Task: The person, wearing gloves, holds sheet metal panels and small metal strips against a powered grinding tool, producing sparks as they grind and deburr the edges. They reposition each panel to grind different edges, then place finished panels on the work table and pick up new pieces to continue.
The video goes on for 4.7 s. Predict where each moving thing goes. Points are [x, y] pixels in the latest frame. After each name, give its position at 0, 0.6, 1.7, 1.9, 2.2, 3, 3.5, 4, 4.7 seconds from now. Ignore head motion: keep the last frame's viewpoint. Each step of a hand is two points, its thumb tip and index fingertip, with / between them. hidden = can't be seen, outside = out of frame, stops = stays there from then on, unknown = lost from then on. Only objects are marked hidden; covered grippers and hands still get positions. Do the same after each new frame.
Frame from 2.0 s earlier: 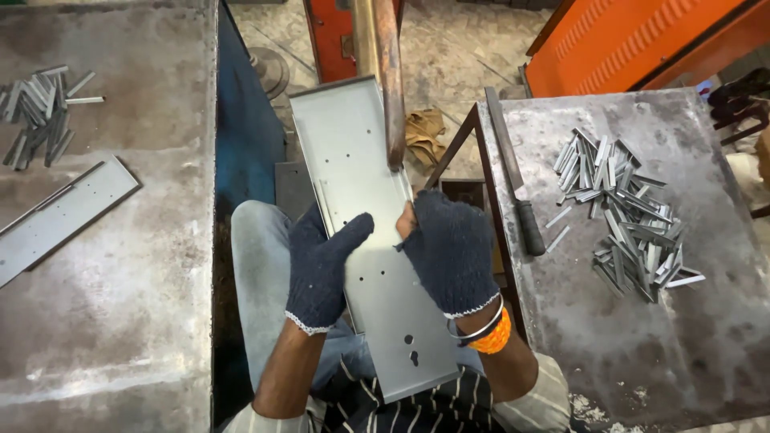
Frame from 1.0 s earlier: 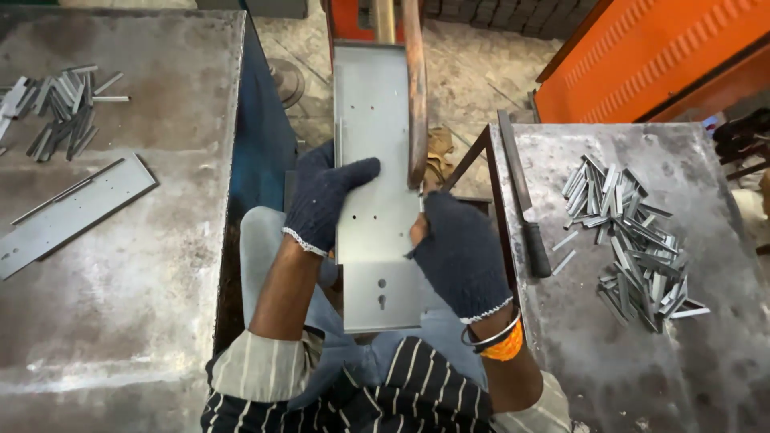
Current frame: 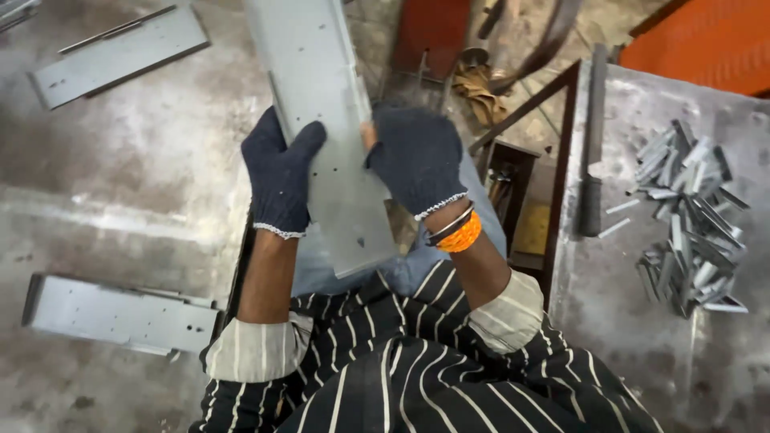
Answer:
grey sheet metal panel: [325, 126] [135, 307] [78, 309] [78, 309] [78, 309] [78, 309] [78, 309] [78, 309] hidden
grey sheet metal panel: hidden hidden hidden hidden [105, 47] [117, 65] [184, 127] [186, 106] [492, 204]
small flat metal gauge bar: hidden [218, 197] [256, 188] [290, 158] [365, 148] [324, 134] [284, 148] [298, 141] hidden
left hand: [318, 131]/[307, 106] [126, 307]/[124, 304] [158, 238]/[121, 237] [238, 158]/[217, 144] [314, 127]/[299, 108] [174, 105]/[160, 102] [222, 155]/[169, 99] [223, 117]/[186, 112] [443, 164]/[443, 148]
right hand: [363, 129]/[382, 133] [237, 213]/[235, 204] [267, 201]/[261, 188] [290, 176]/[296, 160] [358, 160]/[372, 147] [318, 148]/[326, 140] [280, 162]/[287, 155] [297, 155]/[305, 146] [532, 195]/[527, 211]

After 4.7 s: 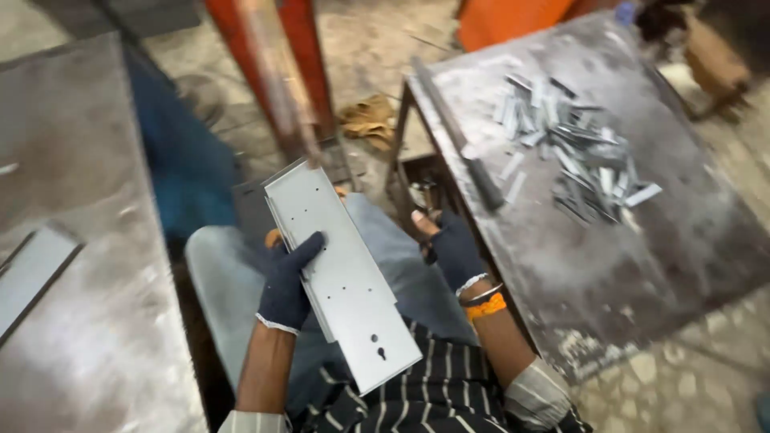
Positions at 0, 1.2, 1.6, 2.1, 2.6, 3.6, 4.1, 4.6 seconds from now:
grey sheet metal panel: [339, 274] [466, 195] [466, 199] [453, 197] [443, 203] [307, 234] [212, 259] [215, 270]
small flat metal gauge bar: hidden [452, 218] [465, 207] [446, 211] [467, 203] [395, 205] [324, 207] [323, 210]
left hand: [318, 240]/[315, 224] [434, 211]/[432, 204] [431, 223]/[430, 211] [431, 220]/[428, 212] [422, 221]/[415, 206] [340, 223]/[338, 198] [271, 231]/[264, 208] [270, 235]/[267, 211]
right hand: [416, 214]/[424, 228] [450, 226]/[462, 222] [471, 210]/[474, 205] [451, 225]/[452, 202] [464, 216]/[468, 184] [393, 212]/[390, 202] [317, 214]/[330, 215] [314, 220]/[331, 223]

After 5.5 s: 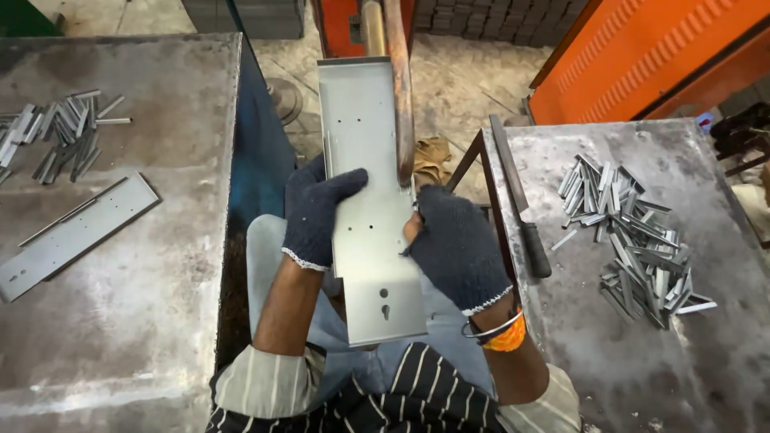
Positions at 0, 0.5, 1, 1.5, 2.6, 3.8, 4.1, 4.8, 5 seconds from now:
grey sheet metal panel: [371, 202] [366, 205] [337, 233] [186, 389] outside outside outside hidden hidden
grey sheet metal panel: [77, 236] [77, 236] [77, 236] [77, 236] [75, 236] [167, 268] [256, 271] [496, 278] [514, 262]
small flat metal gauge bar: hidden hidden hidden [213, 349] [181, 298] [221, 258] [299, 241] [420, 230] [455, 226]
left hand: [359, 176]/[362, 158] [359, 176]/[365, 161] [335, 209]/[339, 193] [171, 388]/[155, 384] [136, 255]/[99, 236] [197, 264]/[130, 255] [251, 241]/[256, 231] [465, 245]/[468, 237] [484, 232]/[482, 225]
right hand: [410, 221]/[424, 220] [411, 230]/[421, 225] [381, 239]/[399, 249] [226, 349]/[236, 338] [193, 305]/[193, 297] [227, 268]/[225, 260] [306, 249]/[304, 244] [562, 238]/[579, 255] [560, 222]/[587, 233]

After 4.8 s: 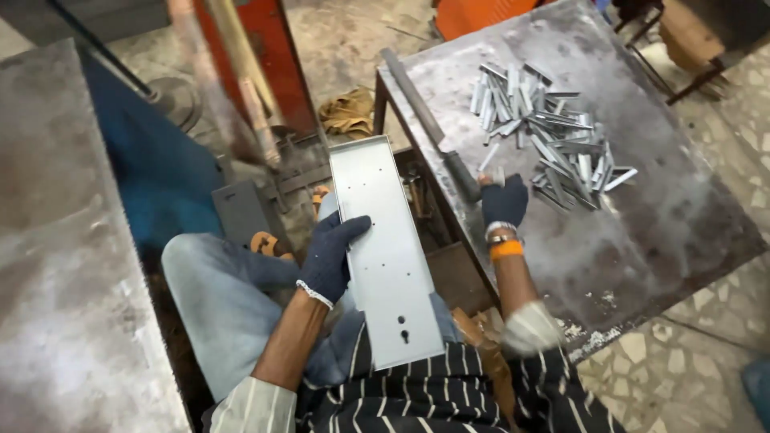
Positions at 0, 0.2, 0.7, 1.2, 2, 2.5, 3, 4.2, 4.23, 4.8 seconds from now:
grey sheet metal panel: [385, 253] [402, 228] [406, 206] [386, 209] [397, 222] [403, 211] [389, 211] [238, 266] [244, 271] [206, 206]
small flat metal gauge bar: [309, 221] [345, 206] [431, 170] [401, 211] hidden hidden hidden hidden hidden hidden
left hand: [364, 221]/[369, 211] [379, 202]/[380, 193] [390, 195]/[390, 189] [386, 210]/[384, 197] [390, 209]/[383, 199] [401, 214]/[393, 192] [387, 217]/[377, 194] [258, 241]/[256, 217] [259, 240]/[258, 219] [218, 182]/[220, 162]
right hand: [479, 176]/[500, 188] [478, 160]/[507, 162] [443, 184]/[458, 181] [402, 218]/[410, 215] [436, 200]/[451, 174] [442, 205]/[446, 198] [433, 208]/[435, 191] [298, 225]/[310, 227] [298, 224]/[312, 226] [293, 209]/[307, 201]

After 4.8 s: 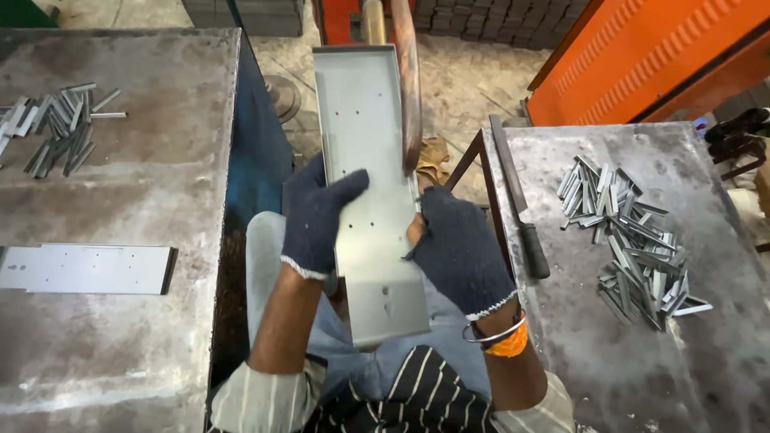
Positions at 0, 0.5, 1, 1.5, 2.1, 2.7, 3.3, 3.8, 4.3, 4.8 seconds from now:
grey sheet metal panel: [371, 195] [373, 198] [365, 212] [190, 332] outside outside outside hidden hidden hidden
grey sheet metal panel: [84, 268] [84, 268] [84, 268] [84, 268] [84, 268] [192, 293] [214, 236] [389, 298] [453, 276] [450, 273]
small flat metal gauge bar: hidden hidden hidden [220, 297] [195, 338] [233, 307] [294, 250] hidden hidden hidden
left hand: [362, 177]/[365, 161] [365, 181]/[369, 167] [358, 197]/[359, 177] [183, 324]/[174, 316] [148, 344]/[111, 338] [232, 291]/[179, 257] [212, 223]/[195, 221] [395, 258]/[400, 250] [464, 240]/[464, 230] [459, 242]/[457, 231]
right hand: [413, 220]/[428, 217] [410, 234]/[421, 230] [402, 242]/[415, 234] [236, 305]/[251, 298] [199, 339]/[209, 337] [238, 308]/[243, 309] [300, 254]/[299, 253] [505, 252]/[513, 258] [576, 212]/[591, 224] [569, 255]/[582, 255]

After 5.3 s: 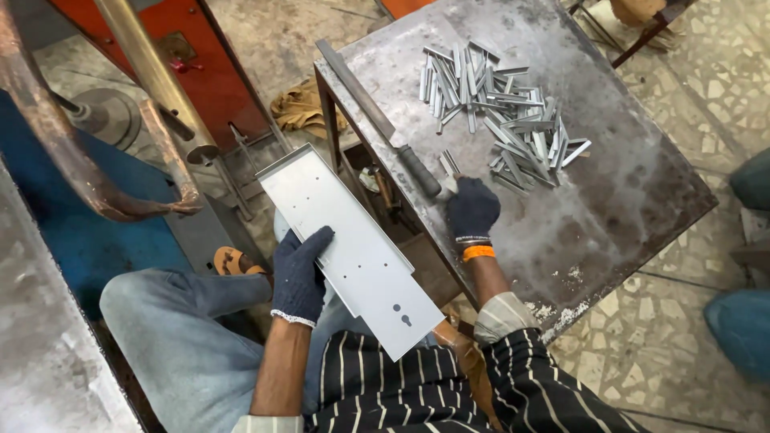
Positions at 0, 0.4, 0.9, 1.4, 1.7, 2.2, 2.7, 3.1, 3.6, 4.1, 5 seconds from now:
grey sheet metal panel: [349, 250] [350, 255] [349, 259] [334, 262] [290, 261] [277, 268] [289, 279] [240, 300] [80, 386] [68, 395] [34, 314]
small flat metal gauge bar: [448, 186] [460, 191] [459, 209] [422, 210] [343, 257] [316, 246] [361, 233] [327, 239] [278, 249] [219, 260] hidden
small bunch of metal strips: [449, 165] [451, 169] [446, 197] stops
left hand: [327, 232]/[324, 220] [330, 235]/[326, 219] [329, 238]/[326, 220] [316, 234]/[322, 224] [316, 244]/[317, 230] [314, 245]/[315, 229] [313, 246]/[311, 224] [294, 260]/[271, 224] [162, 293]/[109, 250] [157, 298]/[108, 252] [107, 238]/[52, 181]
right hand: [458, 190]/[455, 177] [465, 194]/[466, 193] [457, 217]/[465, 205] [416, 212]/[429, 213] [339, 262]/[347, 251] [329, 258]/[326, 244] [362, 238]/[349, 200] [343, 249]/[324, 200] [211, 264]/[209, 240] [209, 275]/[227, 272] [207, 266]/[216, 253]

